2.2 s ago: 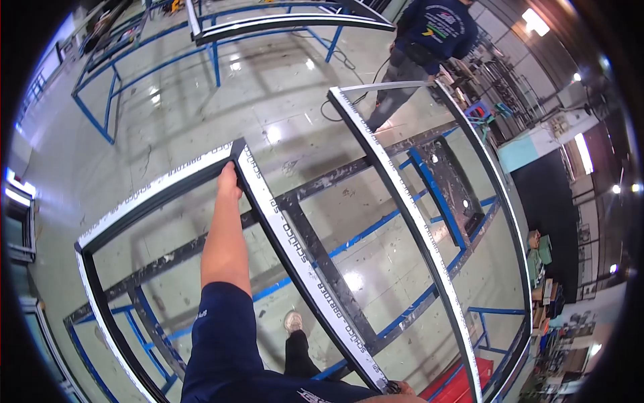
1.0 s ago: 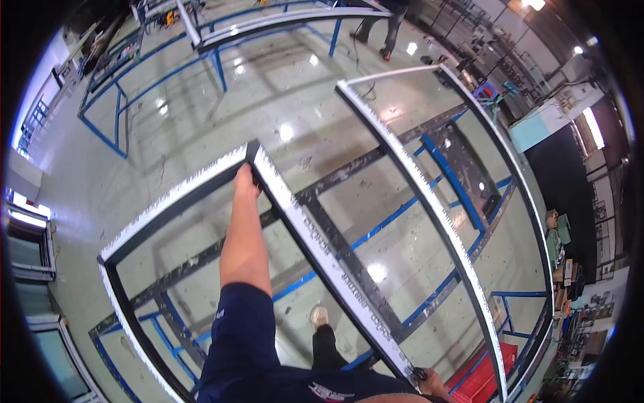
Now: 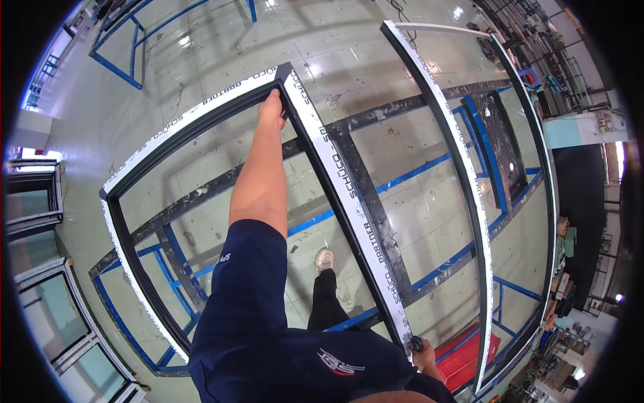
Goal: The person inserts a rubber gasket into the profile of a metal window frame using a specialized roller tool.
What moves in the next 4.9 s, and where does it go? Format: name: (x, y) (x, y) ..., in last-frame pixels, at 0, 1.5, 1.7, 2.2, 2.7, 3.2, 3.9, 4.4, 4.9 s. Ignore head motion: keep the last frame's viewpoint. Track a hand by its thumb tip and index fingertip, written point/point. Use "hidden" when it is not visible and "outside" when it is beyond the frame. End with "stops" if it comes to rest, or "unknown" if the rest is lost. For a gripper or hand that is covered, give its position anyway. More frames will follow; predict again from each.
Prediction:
black hand tool: (417, 344) (416, 339) (415, 338) (426, 361) (425, 378) (429, 368) hidden hidden (450, 369)
left hand: (278, 90)/(281, 91) (347, 237)/(347, 234) (350, 244)/(351, 244) (389, 322)/(376, 314) (395, 333)/(395, 331) (388, 344)/(383, 344) (126, 191)/(132, 188) (123, 190)/(128, 186) (121, 186)/(124, 182)
right hand: (411, 348)/(414, 340) (410, 343)/(415, 336) (410, 342)/(416, 337) (420, 367)/(427, 359) (420, 382)/(428, 375) (420, 372)/(427, 366) (421, 361)/(427, 357) (439, 374)/(443, 373) (441, 375)/(449, 371)

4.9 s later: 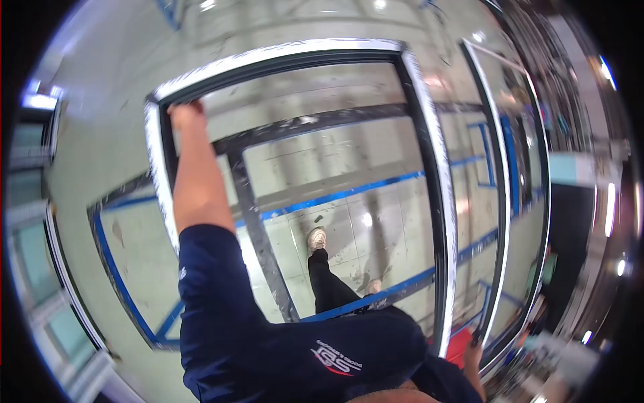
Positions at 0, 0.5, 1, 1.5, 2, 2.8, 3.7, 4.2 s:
black hand tool: (475, 338) (441, 343) (420, 360) (432, 370) (410, 385) outside outside outside
left hand: (177, 98)/(181, 95) (384, 152)/(385, 164) (426, 185)/(424, 185) (445, 288)/(437, 278) (430, 311)/(426, 309) (425, 396)/(423, 393) outside outside
right hand: (468, 342)/(473, 340) (434, 344)/(439, 342) (414, 359)/(423, 353) (428, 367)/(436, 362) (411, 382)/(410, 381) outside outside outside

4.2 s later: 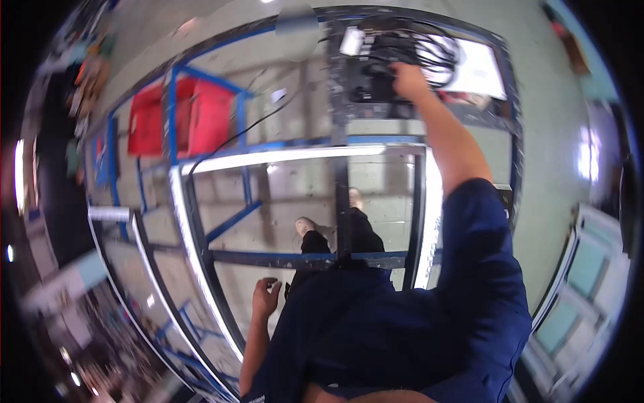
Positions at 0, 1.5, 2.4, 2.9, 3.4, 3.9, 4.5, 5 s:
left hand: (279, 281)/(274, 279) (229, 318)/(212, 313) (229, 319)/(216, 314) (227, 318)/(216, 312) (210, 353)/(209, 354) (199, 379)/(198, 379) (199, 364)/(195, 362) (200, 363)/(198, 363)
right hand: (398, 76)/(391, 66) (209, 194)/(214, 197) (203, 162)/(211, 162) (196, 168)/(208, 168) (146, 287)/(143, 279) (204, 368)/(197, 368) (208, 368)/(202, 363) (208, 367)/(202, 362)

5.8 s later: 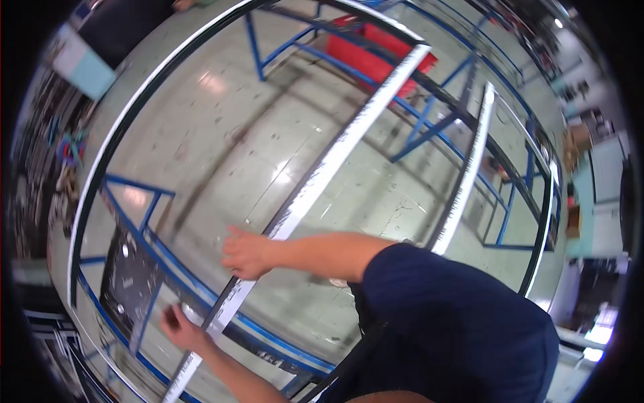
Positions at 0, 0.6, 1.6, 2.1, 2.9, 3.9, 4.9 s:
long black rubber gasket: hidden hidden (527, 112) (517, 109) (518, 102) stops
flat metal scraper blade: (278, 262) (480, 213) (544, 147) (541, 148) (524, 100) (512, 99) (511, 105)
left hand: (173, 308)/(167, 306) (460, 225)/(457, 221) (512, 98)/(507, 94) (495, 88)/(492, 88) (494, 89)/(494, 90) (500, 90)/(504, 90) (501, 98)/(505, 98)
right hand: (238, 275)/(233, 265) (482, 209)/(481, 201) (543, 153)/(545, 155) (539, 154)/(539, 149) (524, 106)/(521, 101) (511, 100)/(509, 103) (513, 112)/(508, 110)

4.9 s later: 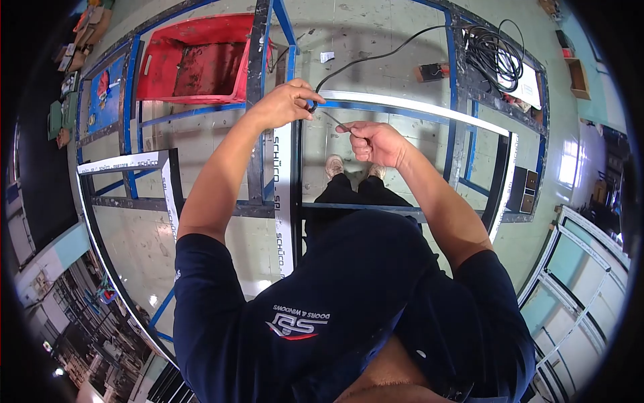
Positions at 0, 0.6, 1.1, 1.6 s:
flat metal scraper blade: (337, 122) (332, 119) (329, 127) (325, 128)
left hand: (310, 118)/(324, 102) (314, 117)/(323, 104) (312, 123)/(319, 112) (313, 124)/(315, 114)
right hand: (352, 127)/(338, 131) (335, 118)/(324, 124) (328, 121)/(326, 131) (326, 120)/(322, 132)

